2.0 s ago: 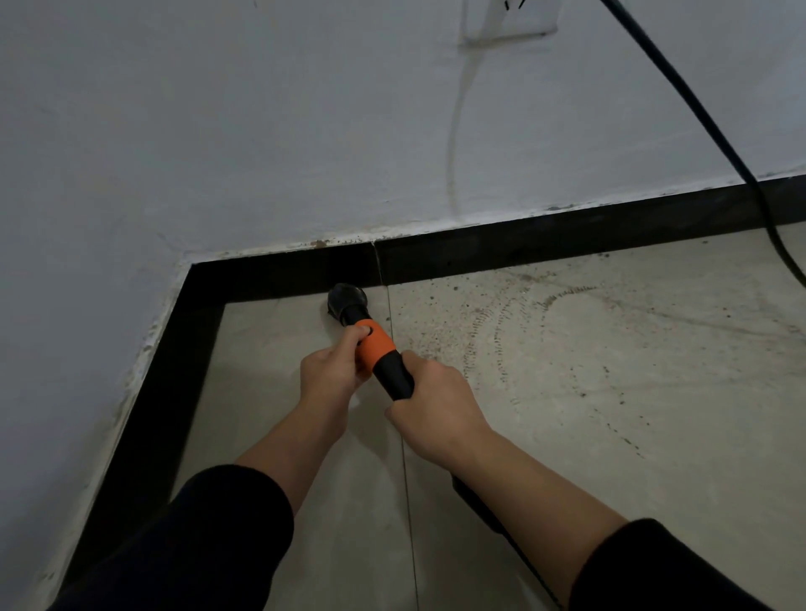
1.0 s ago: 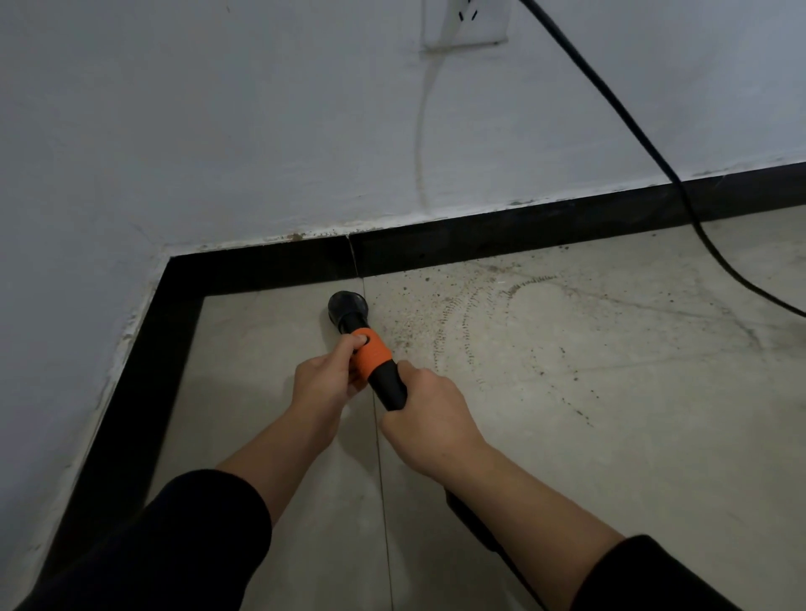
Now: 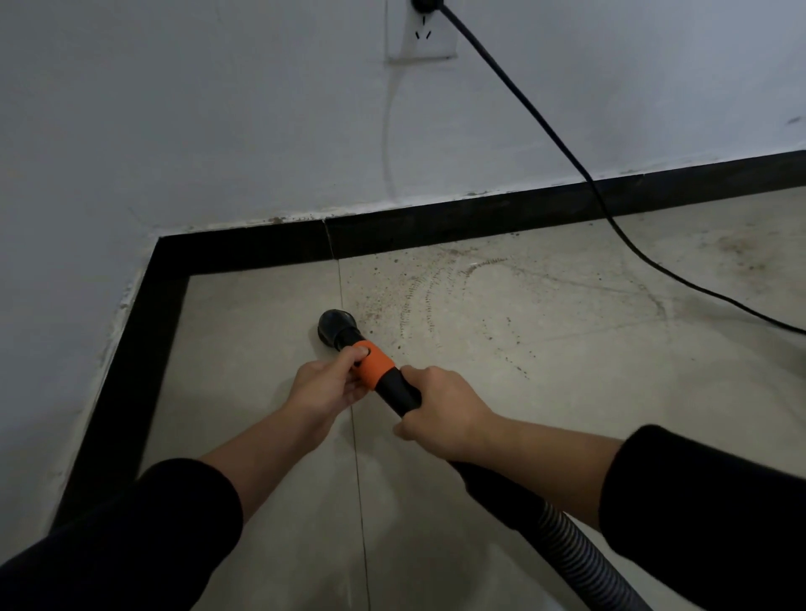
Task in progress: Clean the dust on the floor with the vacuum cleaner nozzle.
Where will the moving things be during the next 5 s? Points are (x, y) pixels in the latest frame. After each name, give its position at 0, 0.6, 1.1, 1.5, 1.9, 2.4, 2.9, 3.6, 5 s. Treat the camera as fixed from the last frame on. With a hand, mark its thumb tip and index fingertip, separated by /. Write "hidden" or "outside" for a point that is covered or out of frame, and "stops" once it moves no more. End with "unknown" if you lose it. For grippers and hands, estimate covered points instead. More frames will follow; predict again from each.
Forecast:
black vacuum hose wand with orange collar and brush nozzle: (374, 365) (413, 410) (449, 431) (472, 432) (450, 420) (500, 422) (571, 435) (625, 439) (462, 387)
left hand: (365, 349)/(365, 360) (402, 387)/(395, 397) (439, 406)/(435, 417) (461, 405)/(457, 417) (438, 396)/(432, 407) (487, 397)/(480, 405) (556, 405)/(552, 422) (615, 410)/(603, 429) (454, 365)/(451, 382)
right hand: (400, 416)/(401, 400) (445, 473)/(446, 447) (484, 505)/(482, 474) (500, 508)/(502, 476) (485, 487)/(482, 459) (531, 497)/(535, 474) (600, 518)/(603, 492) (644, 521)/(647, 492) (485, 454)/(490, 430)

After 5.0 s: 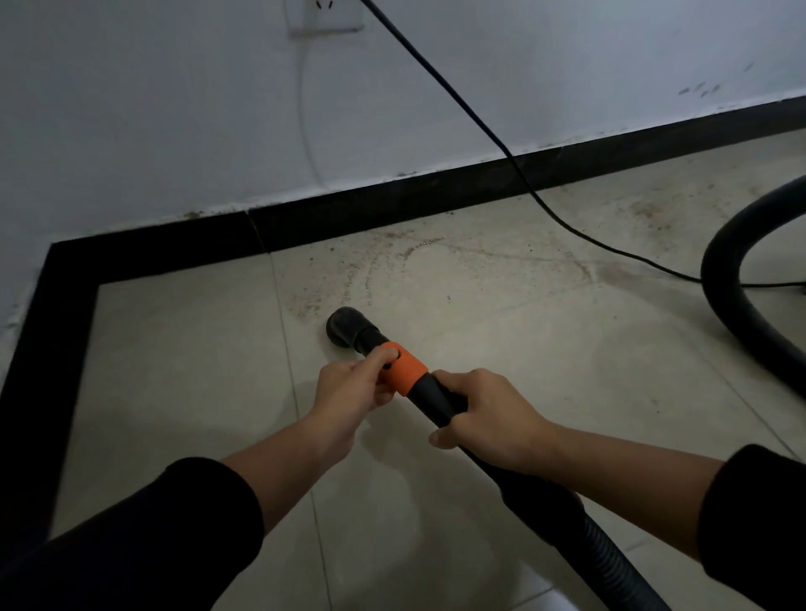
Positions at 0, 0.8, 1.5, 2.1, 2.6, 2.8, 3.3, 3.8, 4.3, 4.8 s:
black vacuum hose wand with orange collar and brush nozzle: (403, 369) (349, 354) (354, 335) (405, 331) (447, 329) (471, 328) (484, 337) (418, 328) (342, 332) (309, 314)
left hand: (394, 348)/(392, 366) (338, 335)/(336, 350) (342, 316)/(342, 328) (393, 313)/(393, 323) (434, 309)/(433, 319) (457, 309)/(455, 319) (469, 319)/(466, 328) (404, 309)/(402, 319) (331, 315)/(331, 326) (297, 300)/(294, 307)
right hand: (429, 432)/(433, 408) (377, 412)/(380, 390) (379, 389)/(382, 368) (425, 389)/(433, 371) (466, 386)/(476, 369) (488, 387)/(504, 372) (503, 396)/(513, 381) (437, 384)/(446, 366) (365, 386)/(370, 365) (331, 361)/(336, 345)

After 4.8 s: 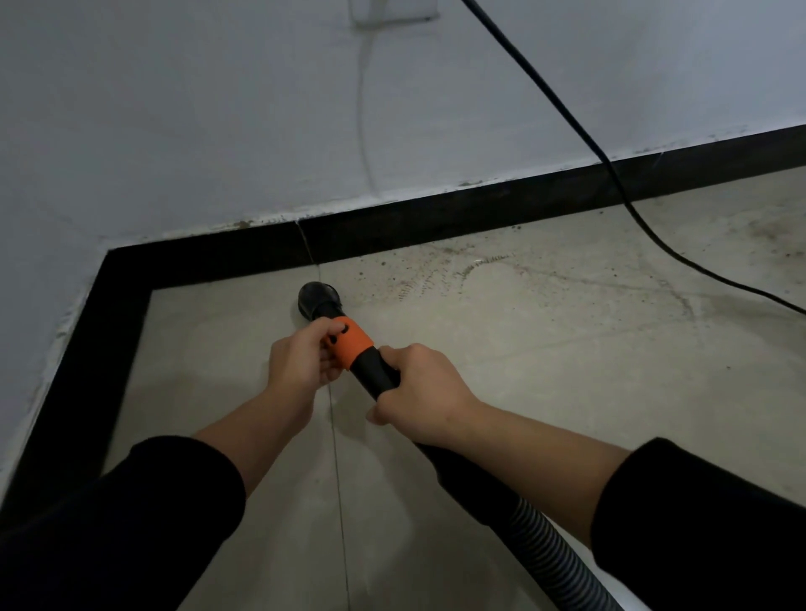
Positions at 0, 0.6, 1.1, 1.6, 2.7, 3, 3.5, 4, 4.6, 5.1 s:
black vacuum hose wand with orange collar and brush nozzle: (353, 344) (352, 322) (352, 301) (359, 300) (382, 336) (402, 336) (436, 339) (440, 336) (399, 312) (395, 294)
left hand: (341, 325)/(337, 333) (344, 306)/(340, 309) (345, 290)/(344, 292) (350, 288)/(353, 290) (370, 322)/(374, 325) (388, 322)/(393, 325) (424, 322)/(421, 326) (428, 319)/(425, 322) (385, 300)/(390, 304) (383, 283)/(388, 286)
right hand: (374, 404)/(381, 385) (362, 375)/(378, 362) (353, 348)/(375, 338) (379, 354)/(381, 346) (408, 392)/(405, 382) (425, 396)/(420, 379) (461, 405)/(456, 384) (458, 405)/(450, 376) (420, 368)/(407, 346) (415, 343)/(399, 301)

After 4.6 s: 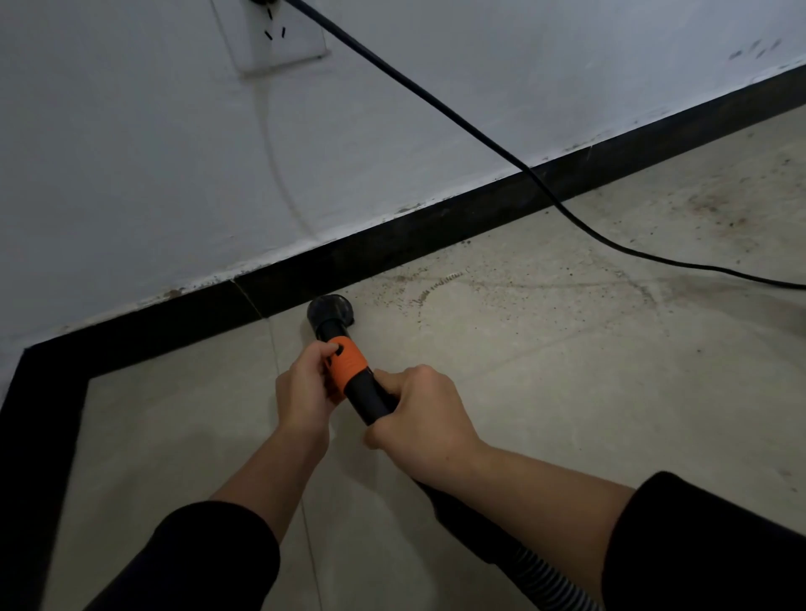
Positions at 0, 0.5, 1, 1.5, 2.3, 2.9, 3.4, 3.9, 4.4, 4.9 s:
black vacuum hose wand with orange collar and brush nozzle: (348, 363) (342, 343) (369, 331) (401, 341) (444, 372) (515, 405) (598, 450) (686, 477) (731, 538) (798, 585)
left hand: (335, 349)/(340, 353) (330, 330)/(336, 333) (357, 319)/(362, 320) (386, 326)/(394, 326) (429, 353)/(437, 355) (497, 381)/(498, 385) (579, 418)/(575, 427) (661, 442)/(652, 451) (706, 489)/(685, 497) (767, 532)/(758, 547)
right hand: (376, 424)/(357, 404) (368, 396)/(345, 352) (397, 387)/(370, 338) (426, 401)/(404, 365) (475, 447)/(447, 385) (552, 506)/(521, 417) (641, 579)/(611, 464) outside/(706, 490) outside/(763, 561) outside

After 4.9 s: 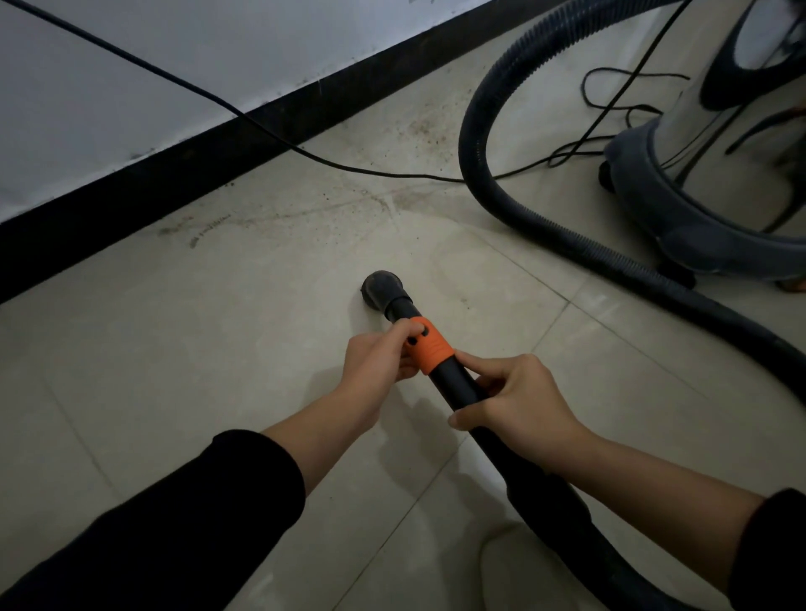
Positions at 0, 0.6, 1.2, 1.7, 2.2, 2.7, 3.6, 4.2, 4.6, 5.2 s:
black vacuum hose wand with orange collar and brush nozzle: (429, 346) (443, 384) (412, 458) (480, 429) (519, 390) (479, 295) (432, 246) (419, 280) (376, 281) (395, 253)
left hand: (420, 326)/(419, 338) (426, 365)/(424, 377) (395, 435)/(390, 440) (466, 405)/(456, 410) (513, 370)/(505, 379) (476, 279)/(468, 290) (429, 230)/(419, 248) (415, 258)/(412, 270) (365, 264)/(368, 273) (388, 238)/(389, 249)
right hand: (453, 422)/(444, 349) (492, 452)/(451, 386) (472, 536)/(421, 485) (538, 512)/(517, 485) (541, 464)/(536, 451) (501, 348)/(499, 344) (451, 295)/(453, 288) (443, 329)/(441, 329) (402, 329)/(403, 327) (411, 298)/(413, 296)

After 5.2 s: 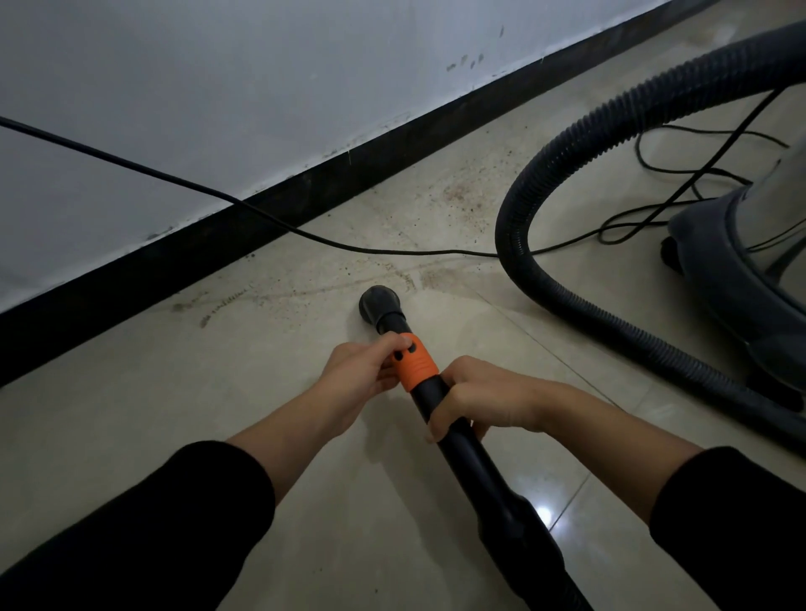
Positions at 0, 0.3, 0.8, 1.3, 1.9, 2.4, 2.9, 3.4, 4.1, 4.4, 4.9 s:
black vacuum hose wand with orange collar and brush nozzle: (414, 363) (434, 351) (449, 331) (425, 326) (371, 347) (341, 363) (310, 371) (285, 350) (324, 337) (349, 328) (381, 315)
left hand: (408, 341)/(409, 350) (431, 330)/(429, 341) (446, 312)/(442, 325) (424, 301)/(417, 317) (367, 320)/(362, 337) (336, 336)/(333, 352) (302, 346)/(302, 362) (279, 330)/(281, 342) (315, 316)/(315, 326) (341, 308)/(341, 321) (376, 295)/(376, 309)
right hand: (430, 430)/(432, 425) (445, 425)/(455, 414) (449, 395)/(462, 372) (434, 388)/(440, 372) (382, 411)/(395, 394) (358, 429)/(372, 411) (327, 438)/(341, 414) (301, 413)/(312, 396) (333, 401)/(344, 384) (358, 393)/(368, 376) (387, 376)/(398, 360)

